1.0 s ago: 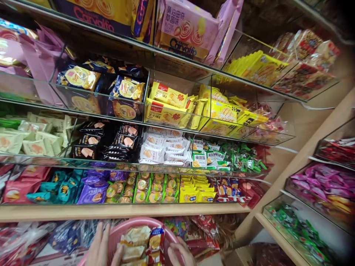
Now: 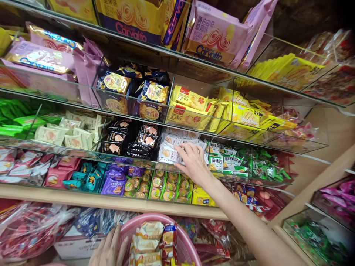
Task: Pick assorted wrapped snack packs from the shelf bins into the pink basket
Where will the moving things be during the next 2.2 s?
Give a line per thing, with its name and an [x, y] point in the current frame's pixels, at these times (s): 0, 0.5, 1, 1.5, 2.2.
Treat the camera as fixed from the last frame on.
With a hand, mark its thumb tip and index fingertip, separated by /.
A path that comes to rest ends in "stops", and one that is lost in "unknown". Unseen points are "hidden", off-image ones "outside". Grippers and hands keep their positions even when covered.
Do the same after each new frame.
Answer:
white biscuit packs: [168, 154] [169, 154] [170, 154] [185, 154] outside
left hand: [120, 251]/[127, 237] [121, 250]/[125, 238] [125, 239]/[122, 225] [127, 239]/[125, 225] outside/[129, 245]
right hand: [177, 163]/[174, 147] [176, 160]/[175, 150] [174, 154]/[175, 152] [191, 155]/[194, 149] [127, 259]/[129, 247]

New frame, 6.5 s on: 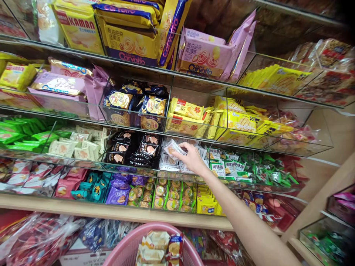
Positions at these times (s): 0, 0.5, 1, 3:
white biscuit packs: [174, 150] [177, 146] [165, 222] outside
right hand: [173, 152]/[176, 150] [176, 149]/[180, 145] [166, 237]/[165, 223] outside/[190, 254]

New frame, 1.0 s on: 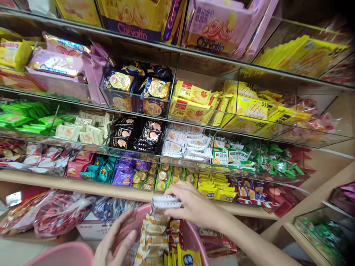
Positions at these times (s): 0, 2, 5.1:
white biscuit packs: [166, 202] [130, 249] hidden
left hand: [134, 234]/[134, 212] [131, 254]/[128, 234] unknown
right hand: [167, 215]/[166, 203] [191, 246]/[188, 230] [193, 155]/[191, 145]

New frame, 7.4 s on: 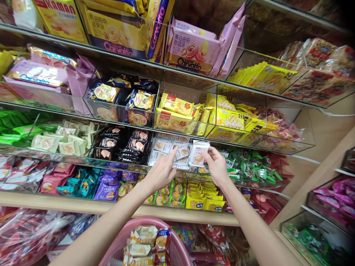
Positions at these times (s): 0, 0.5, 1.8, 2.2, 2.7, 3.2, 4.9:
bunch of white biscuit packs: [199, 154] [184, 210] [158, 253] [169, 260] outside outside outside
left hand: [176, 167]/[179, 146] [167, 214]/[166, 196] [143, 251]/[146, 236] [130, 239]/[133, 232] [146, 252]/[150, 254] [142, 248]/[147, 243] [142, 259]/[144, 244]
right hand: [202, 152]/[202, 147] [193, 206]/[182, 202] [170, 243]/[160, 241] [177, 245]/[165, 247] [171, 255]/[163, 253] [178, 250]/[168, 251] unknown

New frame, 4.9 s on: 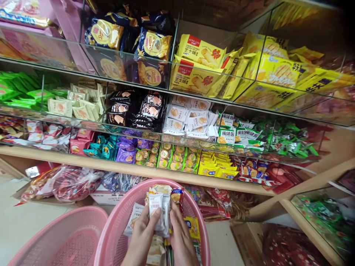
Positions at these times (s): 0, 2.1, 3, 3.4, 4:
bunch of white biscuit packs: [159, 212] [160, 224] [135, 215] [137, 210] [137, 211]
left hand: [161, 207]/[161, 197] [162, 222]/[159, 207] [139, 213]/[133, 202] [139, 211]/[134, 202] [136, 217]/[136, 211]

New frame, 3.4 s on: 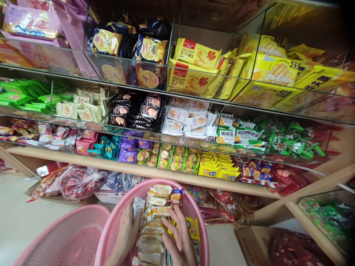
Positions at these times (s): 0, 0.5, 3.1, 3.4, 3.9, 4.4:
white biscuit packet: hidden [197, 123] [219, 128] [219, 162] [211, 163] [209, 166]
white biscuit packet: [172, 127] [172, 127] [172, 127] [172, 127] [174, 124] [189, 141]
left hand: [140, 209]/[135, 201] [137, 215]/[136, 209] [136, 182]/[140, 168] [173, 121]/[177, 118] [176, 112]/[178, 113] [195, 144]/[188, 147]
right hand: [172, 231]/[177, 207] [174, 231]/[177, 210] [217, 128]/[216, 122] [220, 160]/[215, 153] [215, 161]/[209, 156] [216, 165]/[209, 158]

